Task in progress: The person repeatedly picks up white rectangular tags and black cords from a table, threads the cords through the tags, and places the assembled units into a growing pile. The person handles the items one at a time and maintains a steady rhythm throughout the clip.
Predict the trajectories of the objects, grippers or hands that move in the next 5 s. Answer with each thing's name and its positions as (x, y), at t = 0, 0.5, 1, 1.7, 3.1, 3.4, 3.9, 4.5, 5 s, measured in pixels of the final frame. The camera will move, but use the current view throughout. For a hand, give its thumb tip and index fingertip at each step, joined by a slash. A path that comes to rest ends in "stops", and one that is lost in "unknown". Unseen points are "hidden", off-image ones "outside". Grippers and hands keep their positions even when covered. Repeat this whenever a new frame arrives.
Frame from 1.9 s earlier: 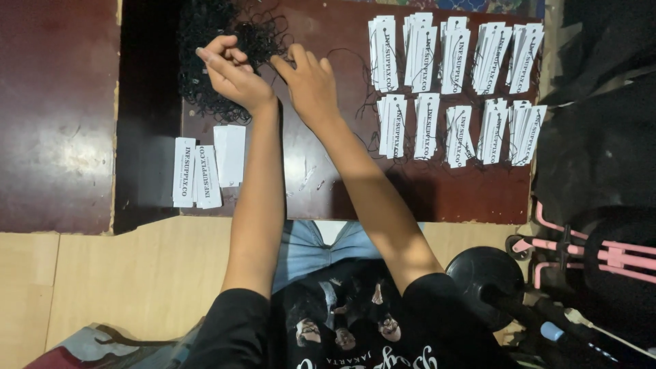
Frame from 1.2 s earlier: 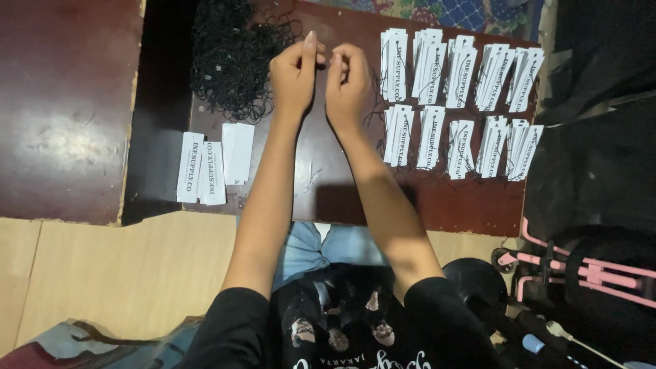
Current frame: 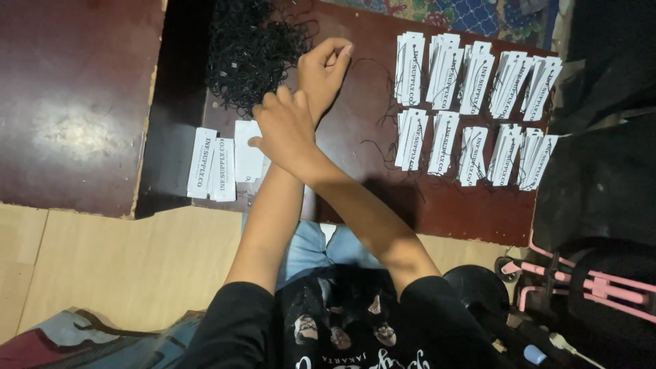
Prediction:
white printed tag: (248, 150) (337, 80) (374, 51) (364, 48) (335, 48) (338, 48) (403, 26) (539, 76) (527, 87)
thin black cord: (364, 59) (336, 53) (355, 43) (358, 49) (319, 41) (327, 41) hidden hidden hidden
left hand: (349, 49)/(352, 54) (347, 51)/(351, 53) (349, 44)/(356, 46) (356, 49)/(364, 47) (306, 30)/(309, 31) (313, 30)/(317, 33) (311, 25)/(327, 38) (315, 24)/(329, 40) (307, 23)/(328, 42)
right hand: (250, 141)/(265, 124) (351, 54)/(345, 37) (375, 57)/(388, 26) (370, 52)/(368, 30) (336, 69)/(343, 60) (338, 69)/(344, 57) (392, 54)/(405, 40) (525, 93)/(534, 91) (459, 73)/(470, 63)

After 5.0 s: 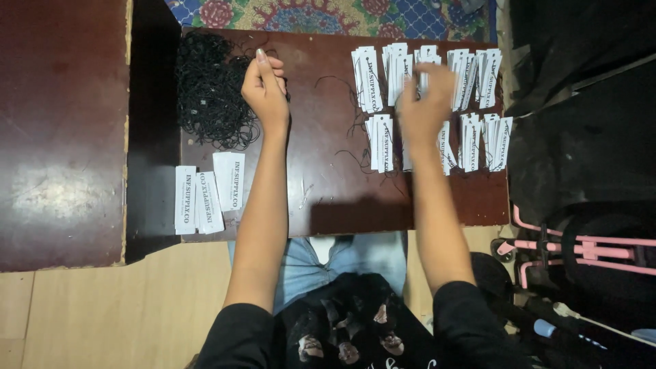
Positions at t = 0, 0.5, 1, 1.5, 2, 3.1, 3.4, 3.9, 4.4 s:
thin black cord: hidden hidden hidden hidden hidden (283, 113) (295, 102) (313, 84) (321, 86)
left hand: (260, 56)/(282, 70) (259, 56)/(283, 71) (265, 57)/(287, 73) (265, 57)/(286, 73) (260, 57)/(283, 73) (251, 62)/(274, 60) (262, 63)/(274, 63) (306, 80)/(313, 95) (308, 95)/(320, 87)
right hand: (407, 78)/(414, 68) (394, 74)/(396, 59) (467, 84)/(471, 89) (469, 88)/(469, 88) (396, 75)/(394, 70) (289, 111)/(288, 111) (301, 93)/(301, 93) (326, 79)/(327, 77) (333, 75)/(335, 74)

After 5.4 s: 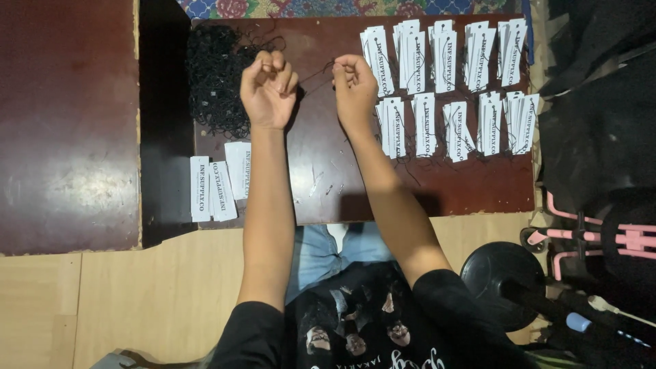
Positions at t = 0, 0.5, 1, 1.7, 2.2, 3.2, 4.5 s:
white printed tag: (240, 169) (240, 169) (238, 169) (336, 68) (342, 75) (334, 68) (305, 61)
thin black cord: (316, 73) (324, 72) (332, 71) (327, 68) (329, 71) (321, 61) (291, 53)
left hand: (262, 62)/(267, 71) (323, 76)/(327, 61) (324, 68)/(327, 60) (325, 65)/(330, 57) (322, 64)/(324, 55) (321, 62)/(331, 59) (283, 51)/(288, 55)
right hand: (340, 66)/(336, 63) (297, 86)/(293, 87) (247, 165)/(246, 142) (341, 47)/(345, 21) (344, 54)/(347, 39) (334, 61)/(330, 59) (313, 77)/(315, 69)

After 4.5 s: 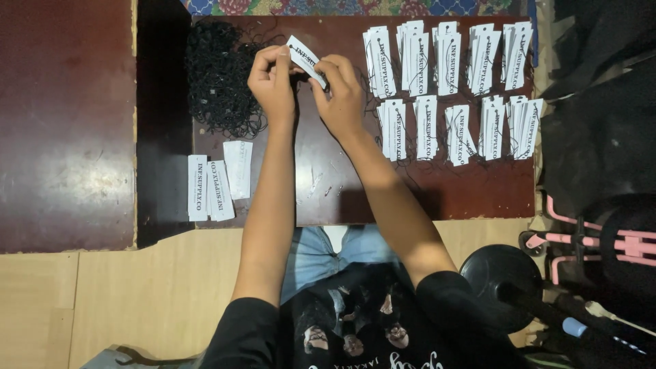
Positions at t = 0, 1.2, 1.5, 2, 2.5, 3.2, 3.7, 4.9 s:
white printed tag: (306, 62) (485, 125) (465, 130) (460, 128) (456, 128) (457, 127) hidden (456, 132)
left hand: (284, 51)/(289, 55) (292, 42)/(306, 53) (298, 45)/(309, 56) (280, 43)/(297, 56) (279, 42)/(296, 55) (279, 42)/(295, 54) (264, 45)/(288, 55) (260, 35)/(281, 63)
right hand: (314, 78)/(316, 70) (474, 141)/(483, 138) (458, 142)/(468, 139) (453, 136)/(465, 128) (453, 129)/(458, 125) (455, 129)/(460, 124) (426, 109)/(429, 103) (291, 85)/(291, 84)

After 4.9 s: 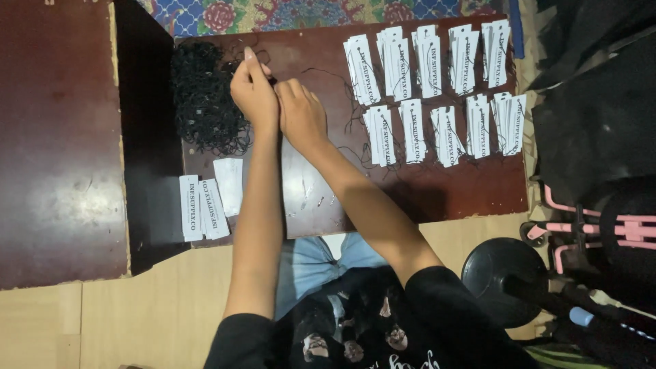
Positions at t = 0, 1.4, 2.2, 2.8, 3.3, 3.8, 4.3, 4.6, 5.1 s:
thin black cord: (275, 82) (287, 95) (305, 79) (322, 83) (318, 86) hidden hidden hidden hidden
left hand: (246, 55)/(268, 79) (260, 65)/(265, 82) (298, 84)/(300, 94) (237, 65)/(251, 91) (237, 65)/(251, 91) (237, 65)/(250, 91) (241, 65)/(253, 91) (245, 64)/(255, 88) (259, 67)/(269, 71)
right hand: (280, 100)/(280, 98) (304, 80)/(296, 70) (315, 79)/(307, 71) (291, 112)/(285, 82) (282, 115)/(284, 92) (316, 94)/(329, 78) (301, 89)/(323, 65) (306, 87)/(332, 62) (276, 106)/(281, 73)

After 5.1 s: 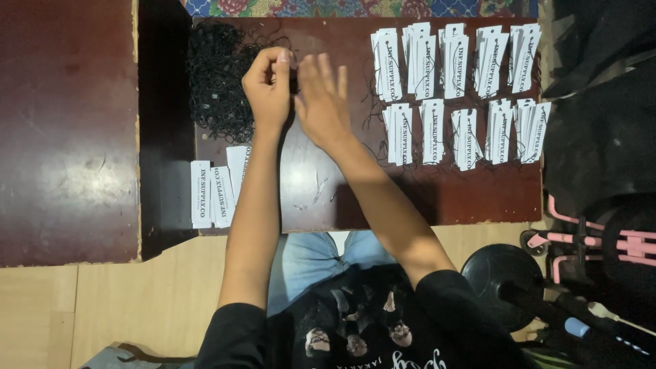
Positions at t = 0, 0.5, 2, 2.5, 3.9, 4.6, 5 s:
white printed tag: (237, 170) (237, 170) (237, 170) (243, 176) (321, 80) (323, 76) (327, 76)
thin black cord: (307, 67) (315, 75) hidden (321, 78) hidden (307, 62) (312, 62)
left hand: (281, 55)/(291, 60) (309, 71)/(313, 78) (318, 83)/(326, 71) (319, 75)/(324, 72) (306, 80)/(316, 57) (304, 62)/(308, 67) (308, 65)/(314, 65)
right hand: (292, 96)/(300, 63) (316, 74)/(318, 48) (281, 94)/(284, 94) (246, 177)/(257, 148) (321, 85)/(319, 74) (315, 78)/(315, 61) (320, 76)/(316, 61)

